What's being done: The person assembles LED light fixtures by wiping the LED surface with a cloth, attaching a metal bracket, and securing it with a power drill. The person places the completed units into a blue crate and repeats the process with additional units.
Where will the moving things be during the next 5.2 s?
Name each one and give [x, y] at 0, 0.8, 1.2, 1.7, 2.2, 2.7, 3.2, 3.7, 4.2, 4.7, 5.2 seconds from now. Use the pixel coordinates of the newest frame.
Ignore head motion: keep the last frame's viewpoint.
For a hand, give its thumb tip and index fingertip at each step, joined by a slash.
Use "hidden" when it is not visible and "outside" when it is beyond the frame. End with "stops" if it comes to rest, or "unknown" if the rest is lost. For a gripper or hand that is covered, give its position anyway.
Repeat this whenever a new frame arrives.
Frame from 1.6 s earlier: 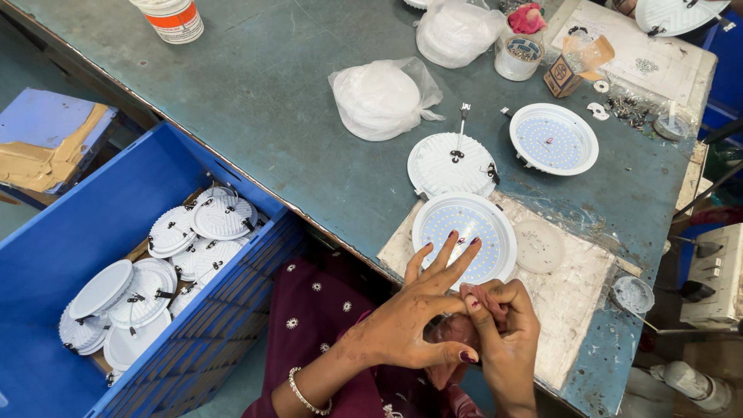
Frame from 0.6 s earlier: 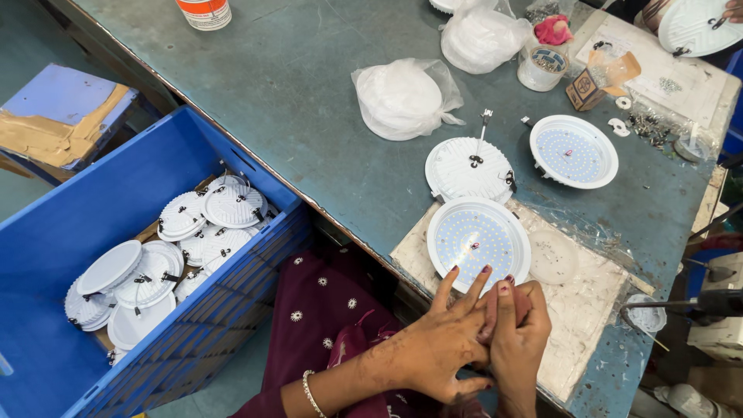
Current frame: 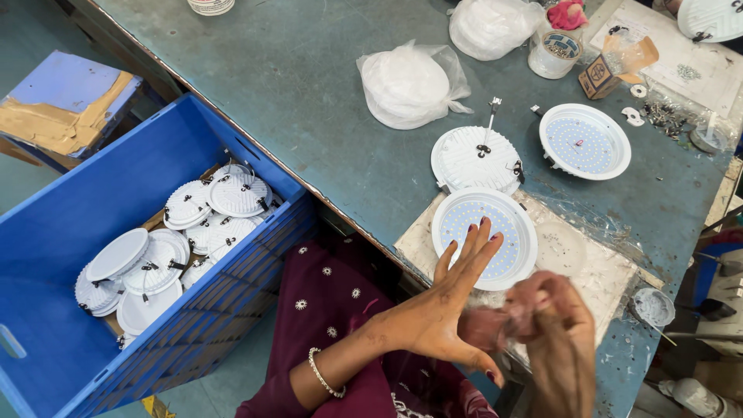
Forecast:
dusty pink cloth rag: [509, 320] [483, 304] [476, 301] [493, 303] [498, 310] [452, 263] [473, 254] [397, 251] [424, 337] [426, 344] [431, 346]
left hand: [492, 384]/[492, 240] [409, 232]/[463, 202] [432, 253]/[476, 220] [427, 238]/[507, 256] [465, 264]/[520, 265] [450, 242]/[464, 216] [464, 272]/[471, 241] [394, 218]/[396, 207] [471, 334]/[488, 322] [466, 348]/[491, 338] [477, 351]/[481, 336]
right hand: [540, 296]/[533, 289] [493, 290]/[501, 275] [487, 259]/[489, 260] [504, 266]/[507, 263] [519, 257]/[521, 267] [429, 276]/[438, 241] [449, 287]/[480, 237] [456, 398]/[417, 339] outside/[428, 401] outside/[444, 415] [460, 406]/[472, 401]

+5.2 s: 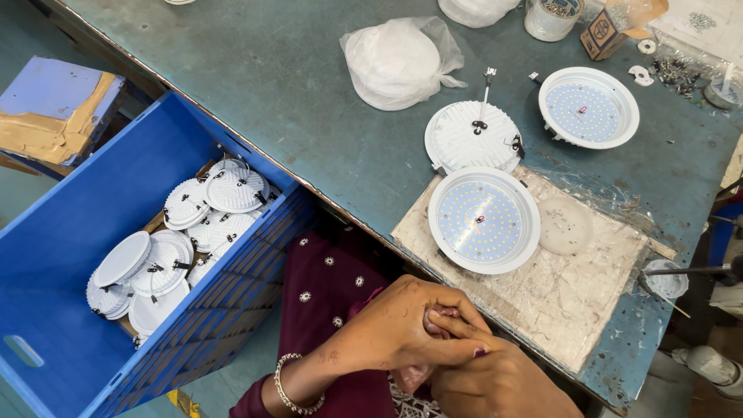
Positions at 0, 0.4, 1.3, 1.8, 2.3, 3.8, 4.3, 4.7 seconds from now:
dusty pink cloth rag: [424, 348] [428, 351] [434, 351] [432, 357] [433, 360] [426, 361] stops
left hand: [472, 352]/[477, 334] [472, 346]/[479, 338] [487, 350]/[477, 345] [463, 356]/[474, 347] [479, 366]/[474, 351] [471, 361]/[468, 353] [454, 357]/[469, 352] [453, 360]/[472, 351]
right hand: [459, 404]/[471, 399] [456, 402]/[457, 405] [451, 408]/[464, 402] [442, 417]/[441, 409] [440, 403]/[447, 407] [439, 404]/[435, 400] outside/[433, 417] outside

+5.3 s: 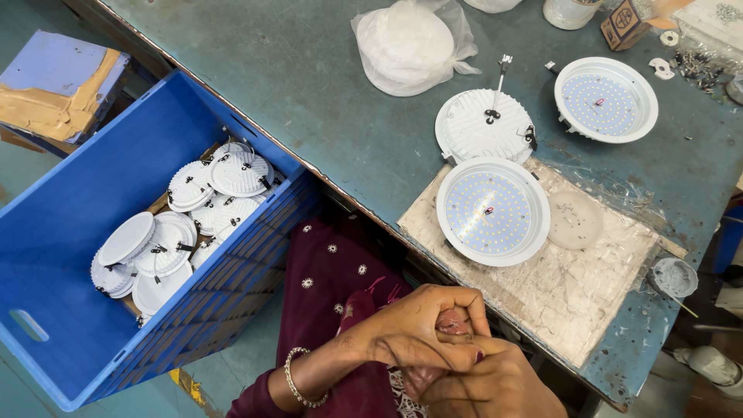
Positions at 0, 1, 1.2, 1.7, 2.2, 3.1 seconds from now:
left hand: [477, 361]/[477, 343] [460, 352]/[472, 344] [466, 352]/[475, 343] [470, 352]/[474, 347] [462, 352]/[474, 346] [454, 256]/[445, 261]
right hand: [443, 408]/[438, 399] [435, 416]/[432, 405] [445, 406]/[434, 400] outside/[445, 409] outside/[440, 408] [467, 281]/[467, 270]

